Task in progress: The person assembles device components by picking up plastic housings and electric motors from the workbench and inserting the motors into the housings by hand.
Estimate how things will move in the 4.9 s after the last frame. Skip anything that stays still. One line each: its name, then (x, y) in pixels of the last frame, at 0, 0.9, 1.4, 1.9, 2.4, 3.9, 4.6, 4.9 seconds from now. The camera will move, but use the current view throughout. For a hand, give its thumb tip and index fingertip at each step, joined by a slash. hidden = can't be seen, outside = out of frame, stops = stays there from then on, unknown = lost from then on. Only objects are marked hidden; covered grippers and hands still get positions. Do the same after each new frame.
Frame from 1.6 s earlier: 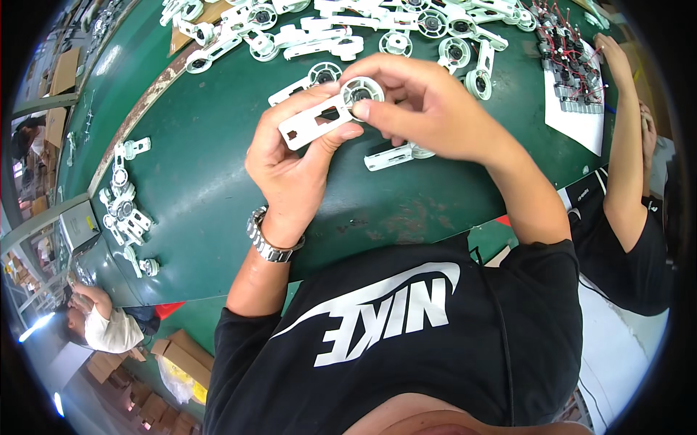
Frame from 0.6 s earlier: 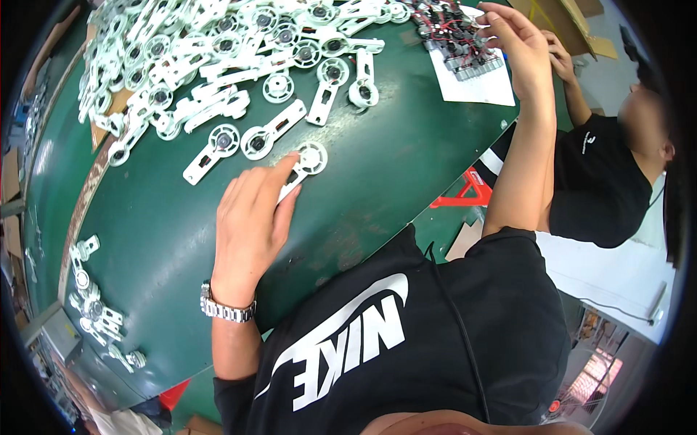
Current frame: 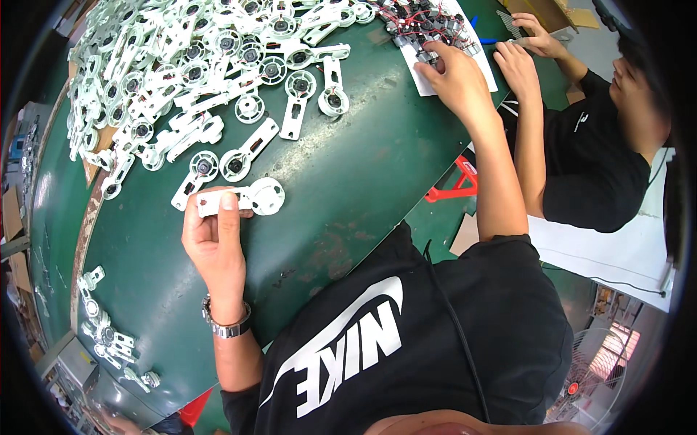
white plastic fan housing: (242, 200) (221, 191) (223, 194) (224, 196) (222, 198) (224, 200) (221, 199) (218, 199)
left hand: (227, 196)/(229, 192) (207, 187)/(212, 169) (227, 191)/(221, 178) (201, 190)/(215, 189) (201, 189)/(216, 188) (207, 191)/(211, 187) stops
right hand: (420, 64)/(430, 47) (304, 137)/(303, 132) (257, 178)/(259, 174) (269, 194)/(279, 192) (268, 202)/(275, 202) (256, 196)/(267, 199) (253, 194)/(258, 196) (252, 196)/(257, 196)

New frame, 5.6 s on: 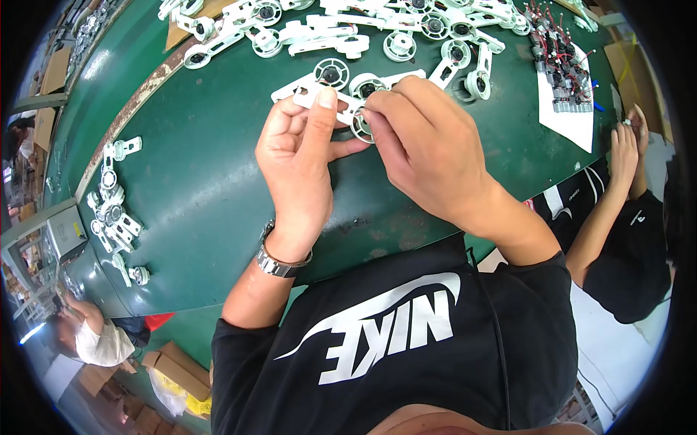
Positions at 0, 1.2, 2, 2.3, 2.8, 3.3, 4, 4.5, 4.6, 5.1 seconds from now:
white plastic fan housing: (342, 110) (340, 109) (334, 103) (336, 100) (337, 100) (335, 100) (341, 106) (343, 106) (343, 105) (340, 30)
left hand: (326, 96)/(330, 98) (321, 94)/(325, 102) (321, 95)/(316, 97) (324, 96)/(317, 92) (328, 99)/(321, 91) (319, 101)/(314, 90) (327, 106)/(325, 101) (326, 111)/(321, 105) (328, 112)/(322, 105) (284, 90)/(296, 81)
right hand: (382, 128)/(379, 115) (382, 121)/(379, 103) (385, 118)/(384, 95) (376, 119)/(369, 92) (373, 114)/(370, 96) (371, 115)/(366, 82) (363, 117)/(350, 97) (367, 119)/(362, 89) (365, 117)/(359, 86) (349, 26)/(354, 32)

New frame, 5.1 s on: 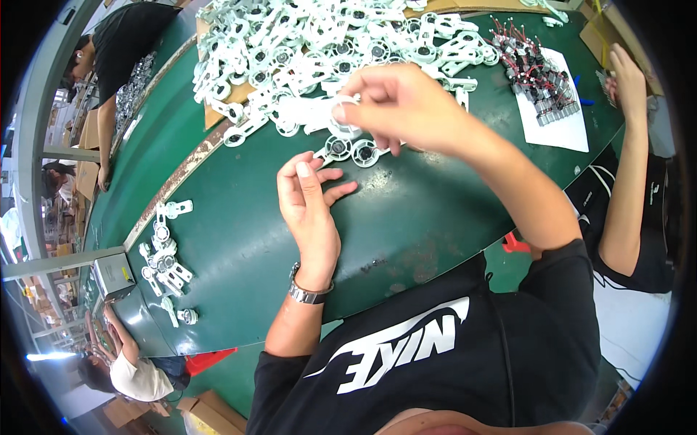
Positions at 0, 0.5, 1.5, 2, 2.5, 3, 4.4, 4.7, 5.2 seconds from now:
white plastic fan housing: hidden hidden outside outside (405, 217) (391, 179) (379, 171) (378, 169) (368, 166)
small black electric motor with wires: hidden hidden hidden hidden hidden hidden (515, 79) (509, 74) (511, 112)
left hand: (302, 165)/(311, 155) (339, 181)/(334, 164) (345, 185)/(348, 178) (344, 185)/(345, 176) (396, 216)/(393, 190) (394, 172)/(401, 163) (372, 161)/(379, 150) (371, 160)/(379, 152) (356, 160)/(367, 144)
right hand: (336, 114)/(344, 113) (306, 216)/(275, 205) outside outside (431, 196)/(396, 188) (454, 165)/(443, 144) (509, 82)/(519, 81) (504, 81)/(513, 81) (510, 98)/(506, 104)

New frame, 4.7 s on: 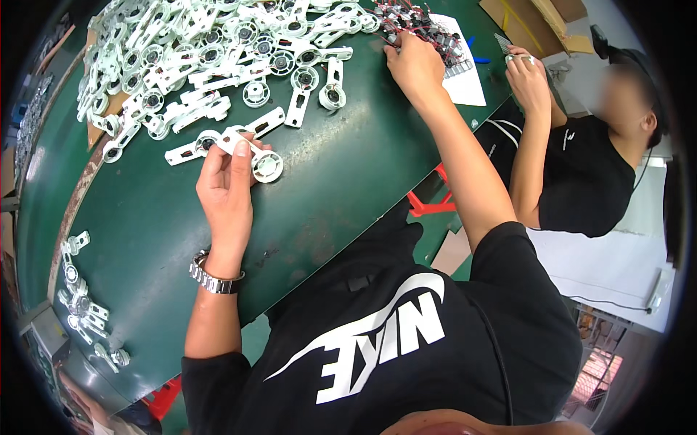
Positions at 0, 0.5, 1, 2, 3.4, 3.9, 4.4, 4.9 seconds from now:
white plastic fan housing: (251, 153) (240, 152) (235, 138) (226, 142) (213, 143) (190, 143) (202, 144) (186, 145)
small black electric motor with wires: (394, 41) (394, 75) hidden hidden hidden hidden hidden hidden
left hand: (242, 145)/(250, 136) (225, 148)/(238, 130) (220, 142)/(233, 115) (217, 145)/(226, 122) (209, 149)/(212, 125) (189, 149)/(189, 127) (202, 150)/(198, 128) (186, 151)/(179, 132)
right hand: (388, 48)/(399, 47) (392, 61)/(389, 67) (287, 152)/(301, 159) (259, 143)/(267, 139) (256, 159)/(241, 147) (219, 146)/(221, 143) (221, 148)/(214, 133) (226, 153)/(209, 139)

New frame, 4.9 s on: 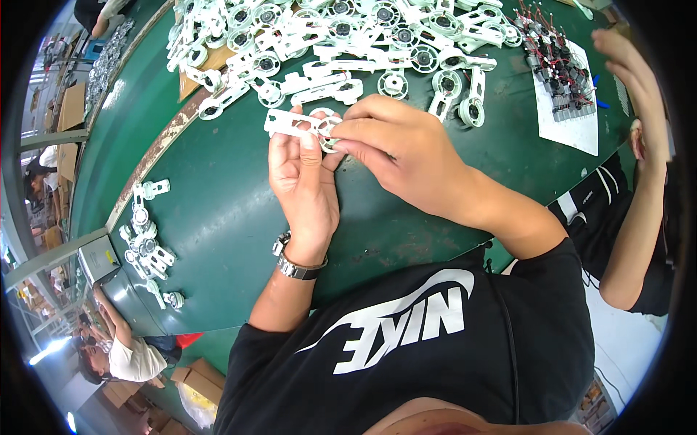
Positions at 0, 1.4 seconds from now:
left hand: (306, 134)/(296, 107) (316, 139)/(314, 120)

